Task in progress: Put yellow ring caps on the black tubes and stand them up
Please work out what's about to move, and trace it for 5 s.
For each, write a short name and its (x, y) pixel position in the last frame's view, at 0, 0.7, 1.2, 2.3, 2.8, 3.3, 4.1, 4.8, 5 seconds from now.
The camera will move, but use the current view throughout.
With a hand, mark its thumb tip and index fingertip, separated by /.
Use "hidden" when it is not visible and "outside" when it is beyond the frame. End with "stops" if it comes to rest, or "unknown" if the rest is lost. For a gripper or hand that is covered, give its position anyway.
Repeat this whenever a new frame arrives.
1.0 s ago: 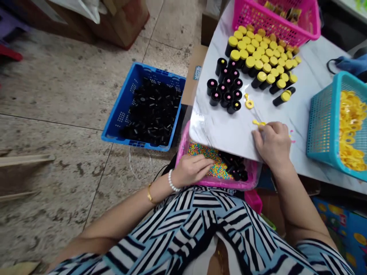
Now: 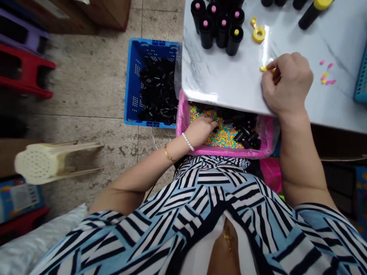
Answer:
black tube with pink tip: (216, 127) (213, 139) (218, 133) (206, 139) (212, 139) (228, 118) (237, 83) stops
yellow ring cap: (267, 70) (263, 71) (265, 71) (284, 57) (280, 57) (266, 63) (241, 74) (240, 77) (239, 76)
left hand: (215, 130)/(218, 128) (209, 138)/(219, 135) (221, 141)/(218, 143) (208, 144)/(210, 137) (213, 143)/(215, 135) (228, 123)/(234, 109) (243, 87)/(240, 78) stops
right hand: (269, 74)/(267, 70) (266, 77)/(265, 72) (267, 78)/(266, 73) (277, 65)/(279, 65) (274, 65)/(276, 66) unknown

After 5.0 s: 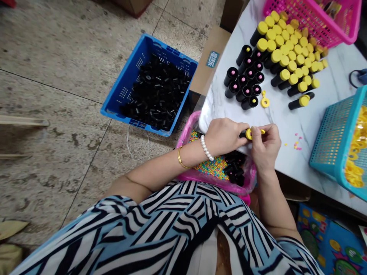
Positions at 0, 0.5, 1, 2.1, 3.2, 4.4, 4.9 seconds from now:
black tube with pink tip: (243, 134) (247, 138) (248, 136) (277, 115) hidden hidden (280, 106)
yellow ring cap: (249, 134) (253, 131) (252, 134) (285, 115) hidden (288, 102) (288, 102)
black tube with yellow tip: (250, 102) (250, 102) (250, 102) (250, 102) (206, 161) (229, 154) (237, 127)
yellow ring cap: (265, 102) (265, 102) (265, 102) (265, 102) (265, 104) (267, 114) (244, 128)
left hand: (249, 137)/(246, 131) (254, 134)/(255, 139) (254, 140)/(255, 131) (247, 133)/(254, 115) (202, 166)/(206, 163) (229, 157)/(235, 149) (237, 131)/(242, 122)
right hand: (254, 126)/(257, 133) (256, 126)/(257, 133) (268, 126)/(258, 132) (273, 115)/(281, 113) (259, 107)/(263, 104) (269, 109)/(271, 105) (246, 120)/(244, 118)

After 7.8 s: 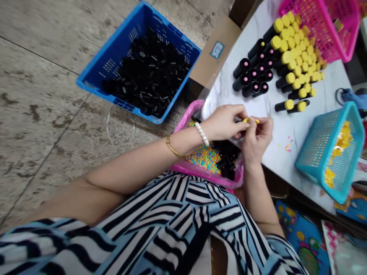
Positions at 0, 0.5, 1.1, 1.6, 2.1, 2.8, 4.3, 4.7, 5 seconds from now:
black tube with yellow tip: (241, 125) (240, 127) (240, 131) (261, 111) (268, 102) stops
yellow ring cap: (248, 121) (245, 127) (245, 130) (269, 110) (275, 99) stops
black tube with pink tip: (241, 82) (241, 82) (241, 82) (241, 82) (241, 82) (241, 82) (222, 159) (241, 126) (238, 126)
yellow ring cap: hidden hidden hidden hidden hidden hidden (261, 142) (251, 130) (246, 128)
left hand: (248, 128)/(247, 127) (244, 134)/(247, 125) (243, 135)/(246, 124) (241, 134)/(248, 119) (239, 136)/(243, 132) (239, 110)/(238, 98) (220, 164)/(227, 154) (243, 132)/(248, 123) (243, 134)/(245, 127)
right hand: (252, 122)/(252, 126) (263, 120)/(251, 126) (247, 129)/(250, 123) (262, 111)/(263, 107) (335, 119)/(332, 118) unknown

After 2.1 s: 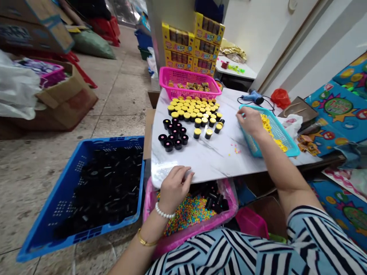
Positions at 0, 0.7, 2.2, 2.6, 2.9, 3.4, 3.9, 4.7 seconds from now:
black tube with pink tip: (169, 145) (169, 145) (186, 206) (188, 166) (187, 167) (189, 169) (193, 171) (193, 166)
yellow ring cap: hidden hidden (216, 161) (199, 162) (197, 163) (197, 164) (197, 165) (198, 161)
left hand: (191, 174)/(191, 169) (173, 161)/(165, 155) (188, 211)/(189, 197) (190, 169)/(189, 161) (191, 170)/(189, 165) (192, 169)/(194, 169) (188, 166)/(193, 173) (191, 173)/(195, 167)

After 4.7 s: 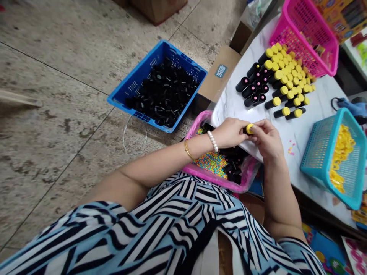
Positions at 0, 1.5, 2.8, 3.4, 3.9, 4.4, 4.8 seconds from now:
black tube with pink tip: (245, 130) (244, 130) (270, 113) stops
yellow ring cap: (250, 129) (248, 128) (278, 111) stops
black tube with pink tip: (242, 85) (242, 85) (224, 121) (214, 154) (218, 159) (247, 131) (240, 124)
yellow ring cap: hidden hidden hidden hidden hidden (280, 144) (247, 125)
left hand: (247, 135)/(252, 132) (248, 136)/(247, 131) (221, 125)/(232, 115) (213, 161)/(210, 161) (217, 165)/(223, 159) (244, 135)/(253, 127) (242, 126)/(243, 123)

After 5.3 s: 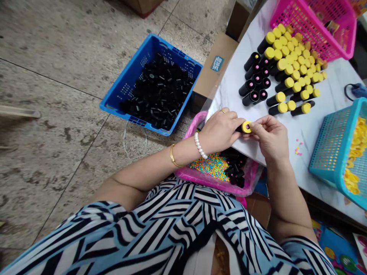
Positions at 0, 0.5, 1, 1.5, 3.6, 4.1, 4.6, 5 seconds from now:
black tube with pink tip: (240, 128) (243, 132) (241, 131) (243, 127) (269, 120) stops
yellow ring cap: (247, 127) (247, 129) (244, 130) (250, 127) (277, 118) stops
black tube with pink tip: (251, 98) (251, 98) (251, 98) (251, 98) (247, 144) (241, 131) (245, 132) (246, 133)
yellow ring cap: hidden hidden hidden hidden (304, 156) (249, 132) stops
left hand: (240, 131)/(242, 128) (247, 127)/(250, 124) (246, 134)/(251, 125) (236, 134)/(242, 127) (244, 148)/(253, 139) (243, 134)/(247, 129) (250, 125)/(246, 131) (248, 138)/(252, 129)
right hand: (249, 124)/(254, 126) (249, 124)/(253, 128) (248, 125)/(247, 122) (245, 131)/(250, 122) (308, 157)/(312, 149) (249, 130)/(251, 126) (251, 129)/(255, 128) (263, 133)/(261, 131)

